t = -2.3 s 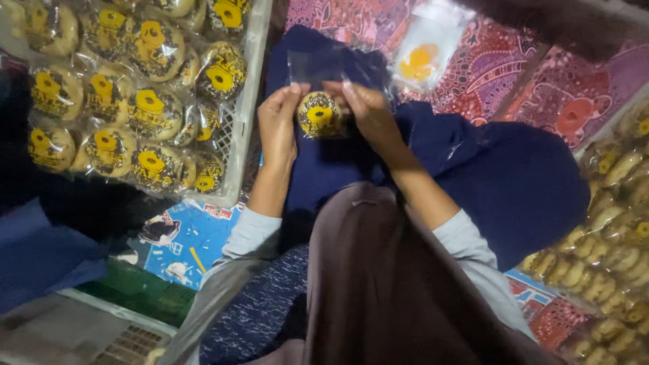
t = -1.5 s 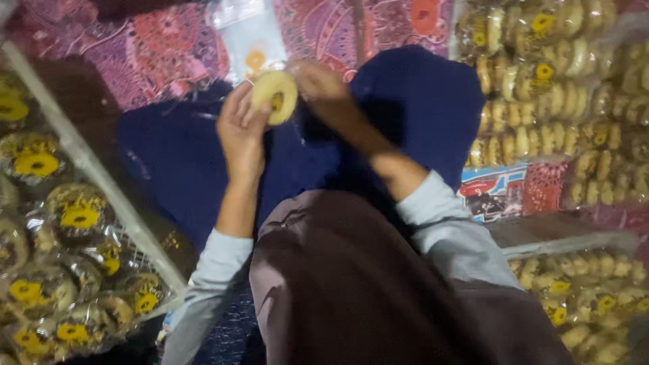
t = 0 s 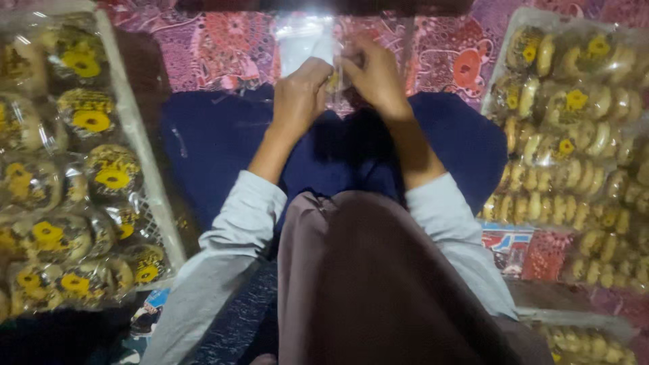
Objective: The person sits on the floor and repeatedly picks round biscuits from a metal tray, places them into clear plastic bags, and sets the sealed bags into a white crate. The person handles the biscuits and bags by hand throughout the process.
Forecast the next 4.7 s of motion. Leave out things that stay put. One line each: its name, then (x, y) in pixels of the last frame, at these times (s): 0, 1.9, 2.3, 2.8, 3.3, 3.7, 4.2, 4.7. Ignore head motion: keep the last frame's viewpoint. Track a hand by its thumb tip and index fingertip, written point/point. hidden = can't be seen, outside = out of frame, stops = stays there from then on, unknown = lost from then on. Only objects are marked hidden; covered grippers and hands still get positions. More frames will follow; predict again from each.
sprinkled ring biscuit: hidden hidden outside (274, 40) (277, 31) (239, 110) (198, 170) (201, 154)
clear plastic bag with yellow logo: (333, 73) outside outside outside (270, 20) (230, 105) (196, 167) (197, 147)
left hand: (323, 77)/(330, 70) outside outside outside (231, 21)/outside (250, 128)/(247, 113) (199, 149)/(203, 140) (187, 160)/(178, 147)
right hand: (341, 60)/(356, 29) outside (295, 9)/outside (287, 61)/(293, 11) (294, 61)/(299, 12) (262, 121)/(258, 102) (202, 162)/(196, 156) (222, 162)/(204, 127)

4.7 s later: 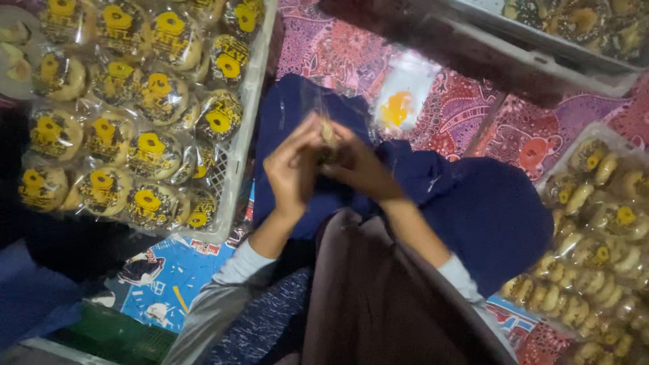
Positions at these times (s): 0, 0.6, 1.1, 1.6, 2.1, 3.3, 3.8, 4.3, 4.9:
sprinkled ring biscuit: (328, 137) (296, 134) (314, 158) (463, 118) (465, 140) stops
clear plastic bag with yellow logo: (328, 130) (296, 134) (314, 158) (463, 118) (466, 140) stops
sprinkled ring biscuit: hidden hidden hidden hidden outside outside outside (471, 3) (425, 81)
clear plastic bag with yellow logo: hidden hidden hidden hidden (442, 92) (447, 94) (384, 28) (358, 5) (405, 45)
left hand: (306, 137)/(303, 124) (272, 147)/(279, 145) (298, 173)/(298, 177) (432, 111)/(441, 85) (436, 83)/(439, 75) (445, 75)/(451, 67) (372, 8)/(372, 10) outside (413, 117)/(391, 72)
right hand: (328, 151)/(323, 116) (327, 133)/(327, 134) (342, 157)/(345, 157) (476, 118)/(504, 113) (453, 97)/(452, 89) (462, 97)/(460, 72) outside (468, 41)/outside (416, 104)/(440, 67)

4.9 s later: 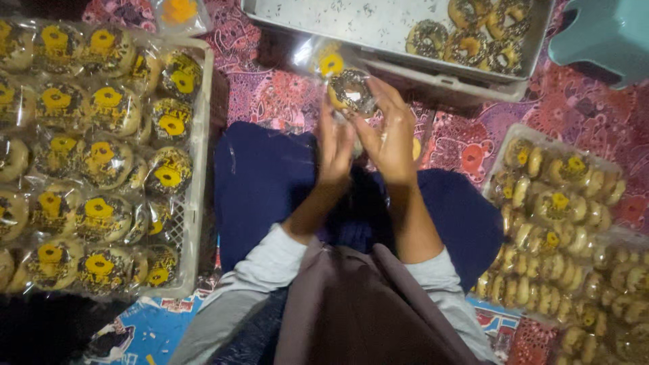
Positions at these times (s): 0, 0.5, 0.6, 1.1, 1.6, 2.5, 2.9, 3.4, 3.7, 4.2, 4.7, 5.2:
sprinkled ring biscuit: (415, 149) (415, 149) (415, 149) (415, 149) (415, 149) (415, 149) (415, 149) (415, 149) (416, 147) (419, 142) (534, 221) hidden
clear plastic bag with yellow logo: (417, 149) (417, 149) (417, 149) (417, 149) (417, 149) (417, 149) (417, 149) (417, 149) (418, 147) (419, 142) (534, 221) hidden
sprinkled ring biscuit: (352, 93) (289, 157) (269, 175) (243, 196) (235, 191) (272, 210) (244, 167) (315, 166) (427, 138) (428, 136) (549, 212) hidden
clear plastic bag with yellow logo: (331, 65) (282, 146) (266, 167) (253, 186) (247, 183) (272, 204) (249, 164) (312, 167) (424, 139) (422, 138) (543, 213) hidden
left hand: (350, 126)/(326, 90) (289, 165)/(288, 161) (264, 175)/(265, 171) (238, 168)/(240, 161) (223, 173)/(230, 161) (238, 203)/(240, 201) (230, 194)/(230, 197) (302, 180)/(298, 186) (388, 144)/(384, 139) (423, 149)/(411, 131) (385, 134)/(396, 113) (372, 122)/(373, 120)
right hand: (353, 115)/(367, 80) (305, 167)/(308, 146) (289, 179)/(292, 162) (254, 172)/(252, 164) (286, 148)/(288, 135) (277, 177)/(278, 176) (281, 165)/(286, 166) (331, 168)/(335, 160) (437, 134)/(430, 137) (458, 141)/(452, 138) (560, 232)/(549, 222) (586, 282)/(618, 307)

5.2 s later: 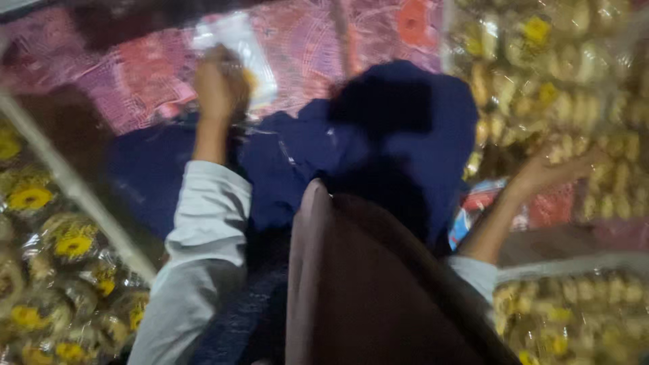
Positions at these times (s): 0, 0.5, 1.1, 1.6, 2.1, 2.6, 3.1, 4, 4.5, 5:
sprinkled ring biscuit: hidden hidden hidden hidden hidden (126, 126) (120, 149) (169, 209) (188, 232) (153, 206)
clear plastic bag with yellow logo: hidden (190, 111) (216, 66) (139, 56) (82, 32) (59, 89) (95, 144) (129, 246) (182, 226) (153, 206)
left hand: (233, 68)/(232, 64) (199, 108)/(157, 80) (230, 116)/(224, 101) (106, 48)/(101, 42) (40, 49)/(58, 34) (57, 101)/(55, 50) (190, 179)/(109, 159) (126, 229)/(129, 213) (121, 233)/(135, 212) (139, 226)/(150, 233)
right hand: (549, 125)/(593, 133) (227, 95)/(220, 87) (230, 110)/(225, 99) (198, 4)/outside unknown

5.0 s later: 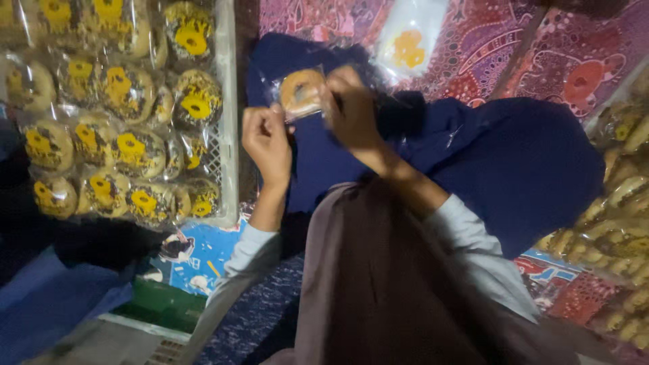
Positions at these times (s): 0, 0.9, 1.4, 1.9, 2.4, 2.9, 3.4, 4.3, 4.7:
sprinkled ring biscuit: (302, 92) (428, 78) (481, 71) stops
clear plastic bag with yellow logo: (302, 92) (428, 78) (481, 71) stops
sprinkled ring biscuit: hidden hidden hidden hidden hidden hidden hidden (319, 83) (276, 160)
clear plastic bag with yellow logo: hidden hidden (414, 41) (398, 59) (385, 6) outside outside (310, 66) (288, 143)
left hand: (278, 103)/(280, 116) (440, 26)/(441, 14) (410, 18)/outside (393, 36)/(398, 29) (368, 12)/(373, 3) outside outside (341, 118)/(338, 98) (266, 112)/(275, 108)
right hand: (328, 87)/(332, 92) (478, 18)/(495, 1) (443, 33)/(451, 4) (465, 19)/outside (424, 37)/(432, 4) outside unknown

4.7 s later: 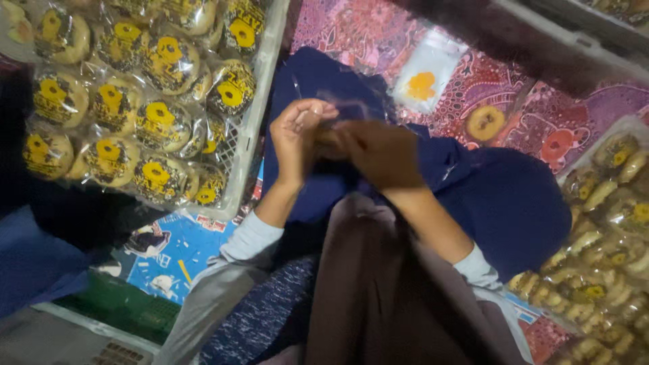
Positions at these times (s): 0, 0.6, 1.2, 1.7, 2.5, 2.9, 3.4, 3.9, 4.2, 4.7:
sprinkled ring biscuit: (486, 123) (486, 123) (486, 123) (486, 123) (558, 145) hidden hidden hidden hidden hidden
clear plastic bag with yellow logo: (486, 123) (486, 123) (486, 123) (486, 123) (558, 145) hidden hidden hidden hidden hidden
sprinkled ring biscuit: (331, 140) (339, 104) (327, 100) (427, 97) (572, 141) hidden hidden hidden hidden hidden
clear plastic bag with yellow logo: (333, 132) (339, 97) (327, 100) (427, 97) (572, 141) hidden hidden hidden hidden hidden
clear plastic bag with yellow logo: hidden hidden hidden hidden hidden hidden (442, 65) (450, 60) outside outside
left hand: (318, 100)/(324, 99) (323, 108)/(323, 95) (293, 100)/(301, 108) (408, 112)/(412, 105) (566, 146)/(594, 125) (427, 34)/(432, 19) (437, 56)/(444, 50) (448, 45)/(456, 33) outside outside
right hand: (336, 123)/(339, 117) (358, 127)/(356, 102) (351, 83)/(354, 87) (436, 110)/(435, 96) (599, 139)/(596, 121) (549, 124)/(567, 116) (473, 52)/(481, 39) (458, 51)/(477, 18) (468, 13)/outside outside

